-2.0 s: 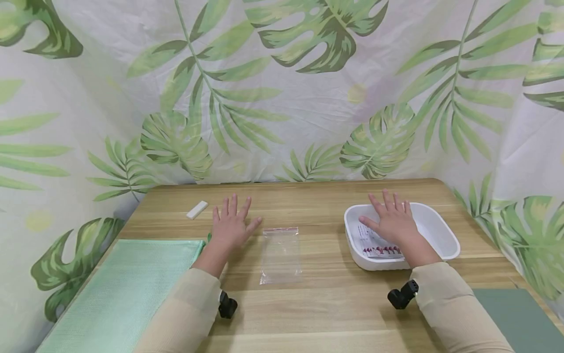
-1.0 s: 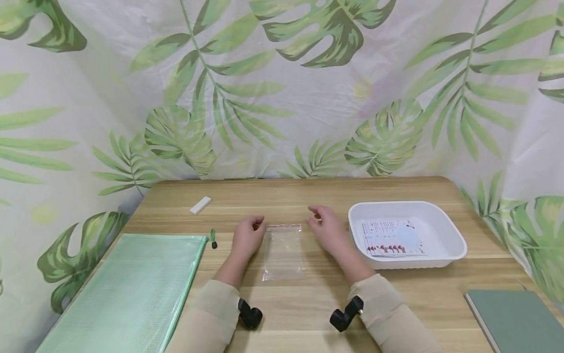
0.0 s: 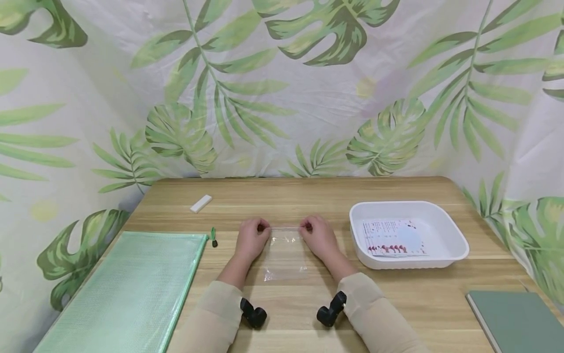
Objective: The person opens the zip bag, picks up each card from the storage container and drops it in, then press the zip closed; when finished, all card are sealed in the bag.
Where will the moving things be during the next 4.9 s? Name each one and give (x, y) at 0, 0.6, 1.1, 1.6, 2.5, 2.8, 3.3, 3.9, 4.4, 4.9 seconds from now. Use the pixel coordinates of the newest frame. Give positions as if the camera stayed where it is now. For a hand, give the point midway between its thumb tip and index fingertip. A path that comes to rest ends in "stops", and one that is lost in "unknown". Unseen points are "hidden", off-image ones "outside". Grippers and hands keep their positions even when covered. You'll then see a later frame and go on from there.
clear plastic zip bag: (285, 253) (286, 260) (287, 258) (291, 253) (289, 251) (289, 248) (289, 248) (291, 248) (287, 250) (293, 243)
left hand: (260, 227) (271, 221) (276, 220) (286, 229) (287, 229) (287, 228) (287, 230) (283, 230) (278, 230) (291, 233)
right hand: (290, 227) (293, 237) (295, 242) (293, 242) (292, 244) (293, 242) (294, 244) (299, 241) stops

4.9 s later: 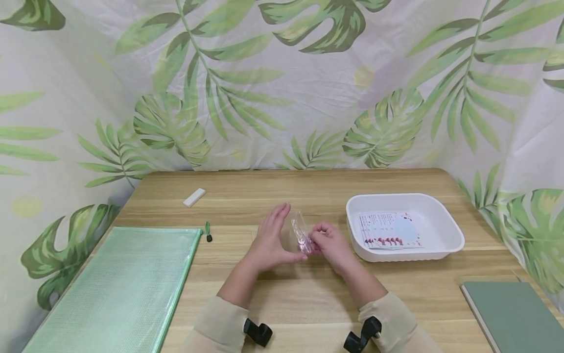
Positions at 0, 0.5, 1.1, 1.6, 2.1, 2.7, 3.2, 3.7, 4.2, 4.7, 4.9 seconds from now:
white card with red floral border: (405, 229) (405, 229) (405, 229) (405, 229) (405, 229) (406, 228) (403, 228) (388, 199) (335, 213) (319, 224) (318, 226)
right hand: (299, 235) (299, 236) (297, 236) (328, 213) (387, 203) (392, 216) (395, 212) (395, 196) (348, 208) (329, 222) (328, 224)

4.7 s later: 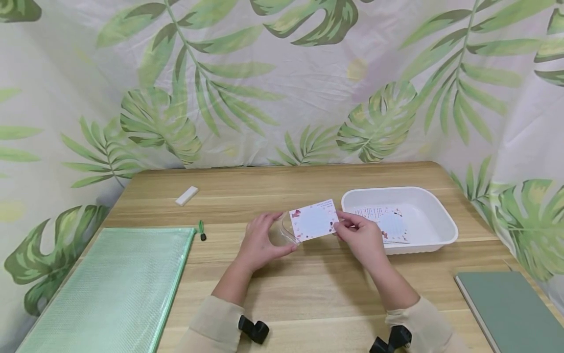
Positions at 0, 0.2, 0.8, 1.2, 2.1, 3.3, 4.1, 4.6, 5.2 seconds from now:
white card with red floral border: (315, 221) (314, 223) (295, 229) (288, 233) (280, 237) stops
white card with red floral border: (393, 226) (393, 226) (393, 226) (393, 226) (393, 226) (394, 224) (393, 223) (391, 216) (373, 196)
right hand: (324, 218) (323, 220) (306, 224) (297, 230) (287, 233) (378, 206) (384, 210) (389, 202) (382, 192)

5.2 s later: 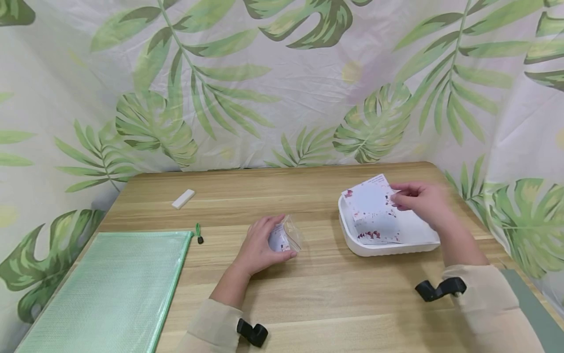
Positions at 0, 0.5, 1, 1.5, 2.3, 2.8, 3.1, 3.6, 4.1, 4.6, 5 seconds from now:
white card with red floral border: (369, 197) (326, 212) (313, 224) (298, 229) (282, 236) (277, 239) stops
right hand: (378, 193) (340, 208) (324, 222) (309, 225) (289, 234) (305, 223) (338, 203) (372, 204) (376, 214) (380, 210) (385, 204)

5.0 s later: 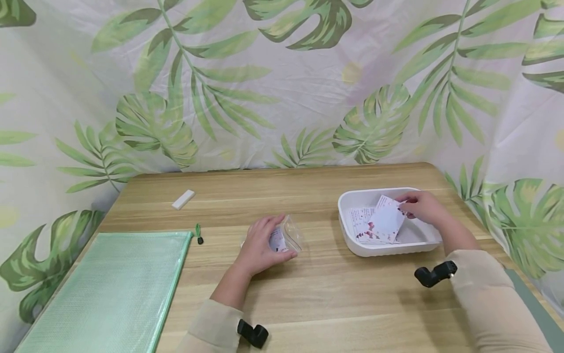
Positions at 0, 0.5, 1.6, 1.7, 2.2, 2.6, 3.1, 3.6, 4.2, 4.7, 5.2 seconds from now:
white card with red floral border: (386, 219) (381, 202) (312, 223) (313, 224) (310, 223) (309, 225) (288, 233) (280, 236) (276, 239) stops
right hand: (384, 205) (389, 198) (325, 220) (325, 221) (322, 219) (320, 219) (299, 229) (287, 236) (328, 209) (366, 201) (371, 214)

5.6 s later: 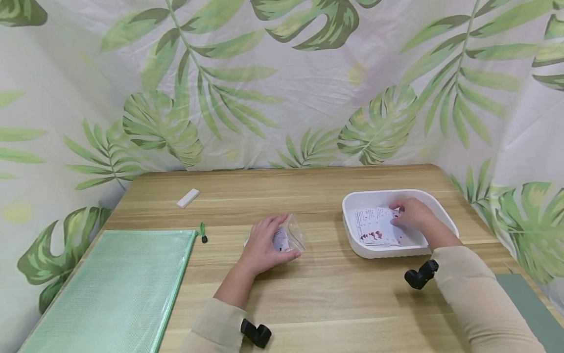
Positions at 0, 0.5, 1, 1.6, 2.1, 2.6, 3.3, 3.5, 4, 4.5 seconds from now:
white card with red floral border: (384, 227) (391, 225) (387, 202) (349, 205) (321, 222) (318, 225) (301, 231) (295, 233) (286, 237) (280, 240)
right hand: (378, 214) (387, 209) (392, 196) (361, 202) (334, 218) (330, 221) (313, 225) (306, 228) (295, 234) (299, 231)

